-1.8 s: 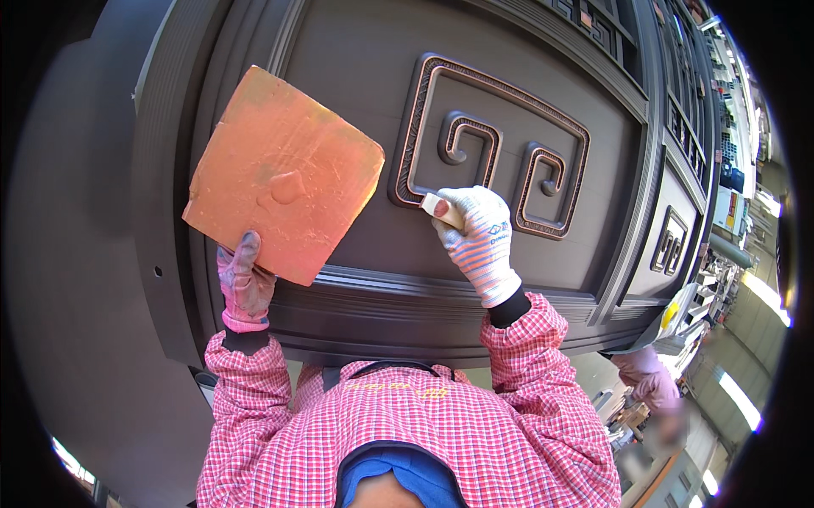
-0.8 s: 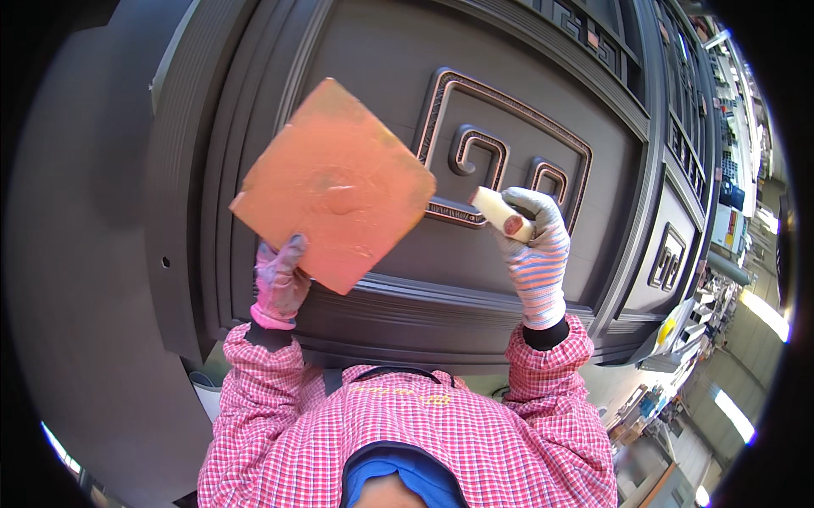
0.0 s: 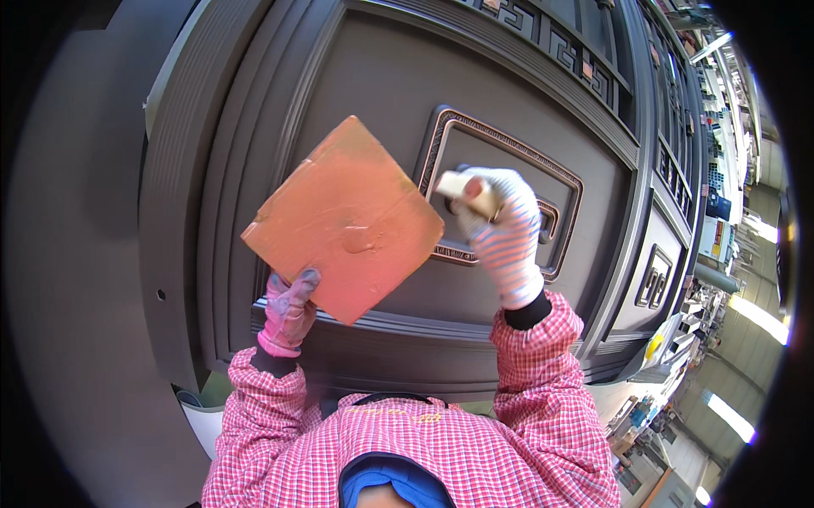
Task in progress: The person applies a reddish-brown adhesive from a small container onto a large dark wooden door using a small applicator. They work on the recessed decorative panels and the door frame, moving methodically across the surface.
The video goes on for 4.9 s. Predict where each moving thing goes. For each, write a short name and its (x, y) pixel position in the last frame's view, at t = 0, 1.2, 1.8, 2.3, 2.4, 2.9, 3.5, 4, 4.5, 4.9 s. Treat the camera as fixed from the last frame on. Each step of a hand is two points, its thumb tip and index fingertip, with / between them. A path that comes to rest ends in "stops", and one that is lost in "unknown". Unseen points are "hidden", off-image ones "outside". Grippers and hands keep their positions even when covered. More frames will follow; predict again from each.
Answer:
orange paint-covered cardboard palette: (345, 220) (316, 203) (317, 204) (310, 207) (309, 207) (307, 207) (323, 202) (372, 186) (350, 171) (345, 172)
small wooden applicator brush: (467, 190) (457, 149) (452, 148) (447, 161) (445, 174) (442, 192) (460, 231) (448, 203) (485, 124) (485, 124)
left hand: (311, 274)/(306, 238) (283, 255)/(281, 225) (282, 257)/(279, 227) (276, 263)/(267, 230) (275, 263)/(266, 230) (274, 263)/(261, 230) (291, 257)/(283, 223) (340, 233)/(337, 200) (315, 220)/(308, 188) (313, 221)/(300, 187)
right hand: (457, 200)/(464, 185) (454, 162)/(455, 144) (448, 157)/(447, 142) (442, 171)/(443, 156) (439, 184)/(439, 170) (436, 202)/(436, 187) (455, 237)/(461, 223) (438, 223)/(436, 189) (476, 132)/(482, 117) (479, 132)/(481, 119)

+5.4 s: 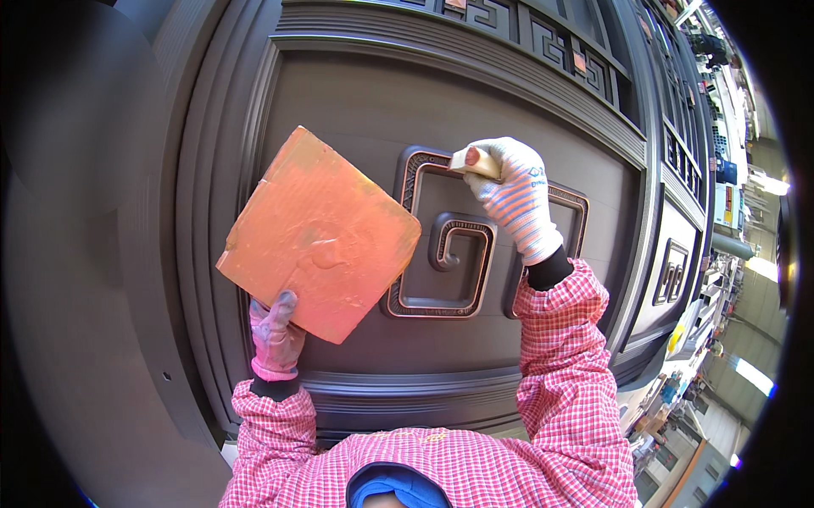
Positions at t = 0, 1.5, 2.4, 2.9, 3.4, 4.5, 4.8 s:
orange paint-covered cardboard palette: (318, 235) (316, 235) (309, 236) (306, 237) (302, 237) (294, 238) (290, 239)
small wooden applicator brush: (473, 161) (539, 178) (532, 181) (563, 190) (578, 196) (587, 202) (585, 200)
left hand: (288, 297)/(275, 257) (283, 293)/(267, 254) (276, 294)/(258, 253) (274, 293)/(254, 252) (272, 292)/(248, 251) (262, 292)/(243, 256) (261, 293)/(241, 255)
right hand: (467, 174)/(466, 158) (528, 182)/(534, 170) (529, 190)/(531, 175) (556, 198)/(560, 185) (569, 201)/(574, 188) (578, 209)/(587, 194) (578, 209)/(587, 193)

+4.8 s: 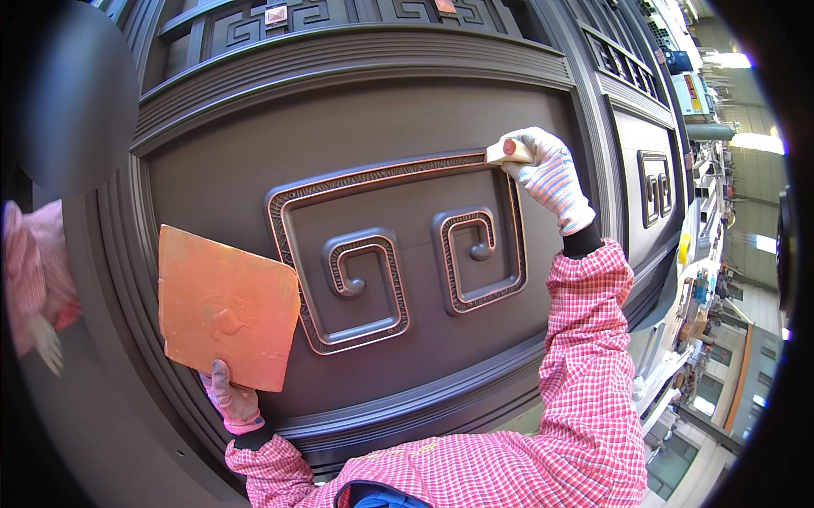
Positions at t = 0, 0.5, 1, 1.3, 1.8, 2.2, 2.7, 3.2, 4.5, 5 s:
orange paint-covered cardboard palette: (228, 307) (227, 307) (230, 304) (251, 298) (275, 337) (259, 335) (249, 334) stops
small wooden applicator brush: (507, 151) (508, 152) (540, 146) (529, 198) (335, 363) (415, 291) (369, 275) (365, 278) (361, 238) (372, 224)
left hand: (216, 364)/(196, 335) (214, 365)/(194, 337) (219, 362)/(198, 332) (242, 362)/(226, 328) (269, 391)/(258, 354) (253, 397)/(238, 366) (240, 396)/(221, 362) stops
right hand: (503, 164)/(507, 143) (504, 163)/(507, 144) (531, 161)/(541, 139) (505, 219)/(520, 184) (341, 368)/(320, 354) (400, 303)/(402, 290) (369, 281)/(359, 268) (373, 280)/(353, 264) (367, 247)/(351, 230) (368, 237)/(361, 221)

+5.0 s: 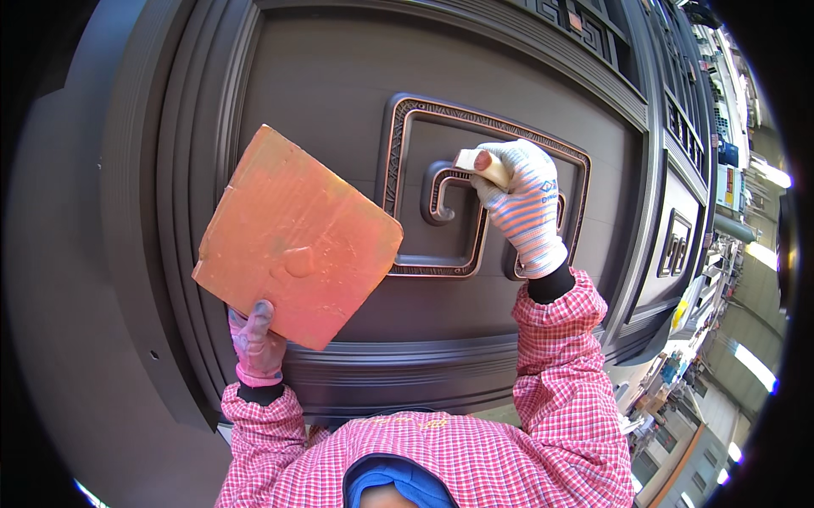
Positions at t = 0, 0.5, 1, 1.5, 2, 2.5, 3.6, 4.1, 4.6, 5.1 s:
orange paint-covered cardboard palette: (295, 237) (296, 238) (295, 238) (293, 237) (293, 237) (292, 239) (254, 264) (284, 328) (380, 375) (522, 326)
small wooden applicator brush: (482, 164) (474, 169) (507, 172) (499, 181) (515, 178) (510, 191) (507, 293) (514, 376) (545, 405) (550, 427)
left hand: (260, 306)/(249, 263) (261, 304)/(246, 262) (262, 305)/(243, 261) (267, 307)/(255, 295) (268, 310)/(253, 288) (257, 304)/(239, 262) (224, 334)/(204, 286) (252, 389)/(235, 331) (351, 432)/(327, 378) (477, 390)/(475, 318)
right hand: (471, 175)/(476, 157) (472, 179)/(475, 161) (496, 181)/(499, 165) (494, 188)/(497, 171) (503, 189)/(509, 172) (500, 202)/(506, 187) (497, 302)/(511, 290) (500, 380)/(518, 373) (529, 410)/(549, 403) (537, 433)/(551, 425)

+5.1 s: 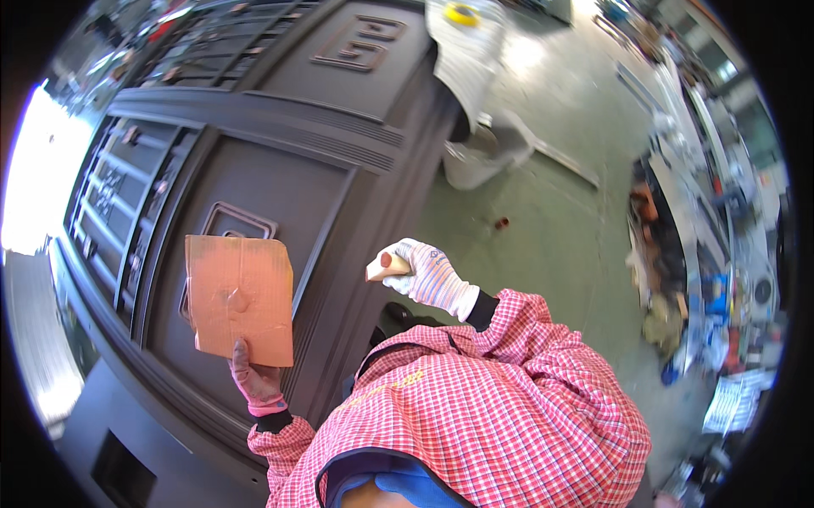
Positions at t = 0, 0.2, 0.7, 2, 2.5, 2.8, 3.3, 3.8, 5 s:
orange paint-covered cardboard palette: (240, 300) (267, 280) (459, 234) (479, 194) (527, 170) (560, 122) (581, 71) (570, 42) (489, 46)
small wooden applicator brush: (387, 265) (419, 280) hidden hidden hidden hidden hidden hidden hidden
small reddish-brown cup: (501, 224) (501, 224) (501, 224) (492, 238) (538, 236) (592, 203) (632, 144) (612, 77) (473, 56)
left hand: (240, 343)/(236, 322) (254, 324)/(253, 303) (440, 264)/(424, 240) (484, 189)/(466, 187) (529, 166)/(513, 165) (561, 125)/(549, 124) (581, 73)/(571, 74) (575, 45)/(563, 48) (504, 42)/(494, 52)
right hand: (385, 283)/(383, 265) (414, 292)/(417, 273) (476, 237)/(469, 224) (484, 242)/(502, 235) (533, 237)/(547, 228) (590, 207)/(600, 195) (628, 148)/(635, 134) (613, 83)/(613, 66) (478, 56)/(467, 48)

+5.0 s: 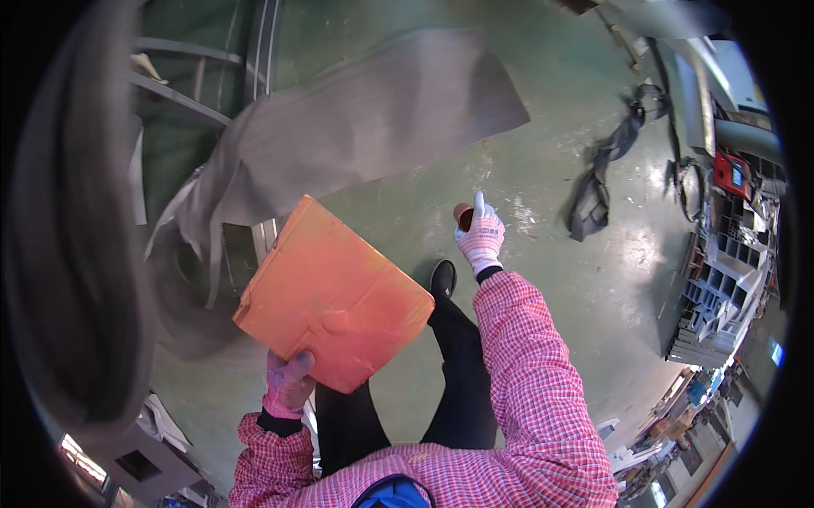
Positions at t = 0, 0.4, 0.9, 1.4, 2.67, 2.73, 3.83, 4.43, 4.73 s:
orange paint-covered cardboard palette: (331, 295) (353, 247) (400, 289) (286, 472) (164, 456) (163, 454) (183, 502) (160, 484) (149, 477)
small reddish-brown cup: (464, 216) (448, 201) hidden hidden hidden (391, 271) stops
white foam wrapping sheet: (61, 199) (61, 199) (61, 199) (61, 199) (61, 199) (61, 199) (19, 300) hidden hidden
left hand: (305, 363)/(297, 318) (334, 302)/(318, 269) (364, 371)/(353, 312) outside/(265, 461) (192, 504)/(179, 469) (192, 502)/(178, 469) outside outside/(179, 501) outside/(166, 493)
right hand: (459, 230)/(480, 194) (444, 215)/(465, 185) (469, 310)/(459, 269) (418, 428)/(385, 369) unknown

